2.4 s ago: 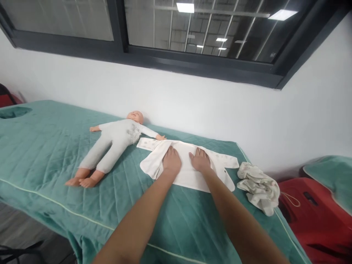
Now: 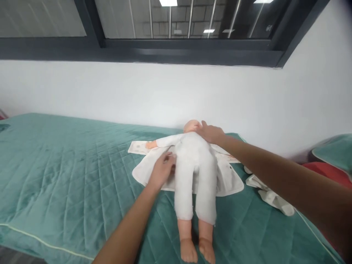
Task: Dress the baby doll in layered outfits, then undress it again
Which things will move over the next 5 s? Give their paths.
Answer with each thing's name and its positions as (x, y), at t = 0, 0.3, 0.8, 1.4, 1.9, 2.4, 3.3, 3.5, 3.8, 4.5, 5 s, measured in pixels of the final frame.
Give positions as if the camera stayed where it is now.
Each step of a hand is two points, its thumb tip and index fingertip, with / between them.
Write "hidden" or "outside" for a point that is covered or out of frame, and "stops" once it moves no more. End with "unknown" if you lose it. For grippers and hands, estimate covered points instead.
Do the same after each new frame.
baby doll: (194, 158) (193, 163) (196, 160) (201, 154) (198, 159) (194, 158) (188, 174) (192, 166) (185, 165) stops
white patterned baby shirt: (171, 175) (167, 176) (166, 171) (166, 173) (167, 170) (166, 166) (166, 152) (170, 150) (172, 154) (172, 158) (172, 159)
right hand: (193, 129)/(200, 127) (168, 140)/(169, 135) (162, 142)/(168, 141) (163, 150)/(169, 147) (203, 137)/(206, 134) (210, 143)/(214, 142) (196, 146)/(198, 143) stops

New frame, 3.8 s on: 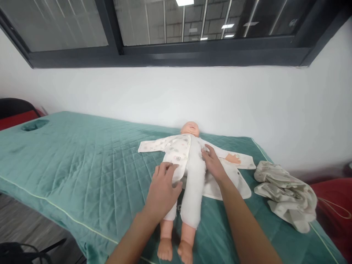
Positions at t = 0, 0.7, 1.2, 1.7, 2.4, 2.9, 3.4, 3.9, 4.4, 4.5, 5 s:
baby doll: (190, 165) (189, 166) (189, 166) (193, 163) (189, 149) (186, 149) (185, 157) (185, 167) stops
white patterned baby shirt: (177, 154) (177, 158) (177, 159) (181, 156) (226, 171) (234, 157) (223, 155) (182, 158) (180, 160) (180, 160) (184, 159)
left hand: (176, 181)/(179, 168) (161, 182)/(168, 171) (161, 183)/(161, 186) (165, 162)/(170, 157) (225, 152)/(227, 149) (220, 153)/(220, 152) unknown
right hand: (202, 150)/(204, 145) (202, 149)/(205, 145) (202, 150)/(204, 145) (230, 158)/(232, 165) (236, 159)/(237, 163) (255, 143)/(262, 148) (221, 135)/(226, 141) (193, 151)/(194, 150) (195, 156)/(192, 157) (193, 157)/(190, 156) (188, 152)/(187, 153)

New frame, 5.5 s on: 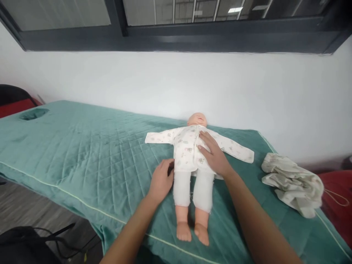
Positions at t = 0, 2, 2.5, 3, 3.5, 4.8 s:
baby doll: (194, 158) (195, 149) (196, 145) stops
white patterned baby shirt: (191, 150) (197, 141) (196, 142) (196, 139) (197, 134) (220, 144)
right hand: (199, 148)/(197, 136) (221, 134)/(217, 131) (232, 138)/(234, 134) (230, 136)/(245, 128) (199, 158)/(198, 144) (216, 164)/(231, 152)

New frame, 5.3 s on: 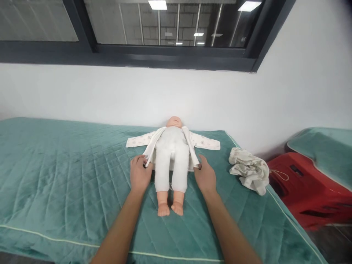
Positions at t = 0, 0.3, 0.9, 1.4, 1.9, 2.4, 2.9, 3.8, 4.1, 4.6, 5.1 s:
white patterned baby pants: (250, 169) (250, 169) (239, 179) (221, 194) hidden hidden hidden outside (140, 255) (165, 245) (167, 232)
left hand: (149, 164)/(149, 165) (149, 165)/(149, 165) (144, 162)/(144, 159) (149, 184)/(152, 182) unknown

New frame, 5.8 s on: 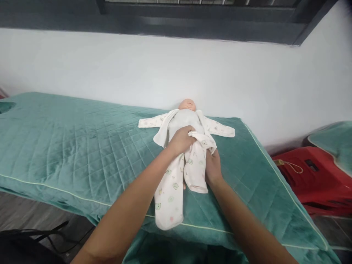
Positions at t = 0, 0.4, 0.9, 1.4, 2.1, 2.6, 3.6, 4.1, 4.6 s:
white patterned baby pants: (184, 169) (184, 166) (178, 166) (178, 166) (177, 165) (180, 165) (180, 163) (179, 161) (184, 159)
left hand: (195, 139)/(197, 138) (192, 137)/(193, 135) (180, 143)/(177, 140) (179, 140)/(175, 140) (176, 139)/(174, 137) (187, 148)/(187, 143) (179, 139)/(180, 137) (175, 135)/(174, 138) (177, 135)/(180, 138)
right hand: (205, 147)/(203, 142) (203, 141)/(203, 139) (202, 146)/(203, 142) (201, 142)/(202, 140) (181, 145)/(183, 143) (190, 133)/(190, 132) (181, 142)/(179, 139) (177, 157)/(176, 152) (183, 136)/(179, 133)

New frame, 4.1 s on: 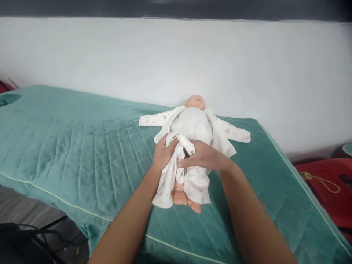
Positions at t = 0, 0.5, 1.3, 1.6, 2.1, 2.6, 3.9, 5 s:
white patterned baby pants: (181, 170) (188, 168) (185, 167) (193, 182) (191, 192) (188, 191) (186, 171) (186, 172)
left hand: (179, 137)/(177, 140) (180, 138)/(184, 141) (175, 147)/(185, 146) (183, 182)/(190, 184) (180, 224)/(178, 209) (178, 208)/(177, 204) (167, 140)/(172, 138) (162, 142)/(161, 134)
right hand: (179, 166)/(178, 158) (188, 139)/(184, 135) (184, 152)/(179, 148) (191, 163)/(194, 160) (191, 168)/(188, 168) (189, 171)/(191, 171) (187, 153)/(185, 152) (224, 129)/(225, 129)

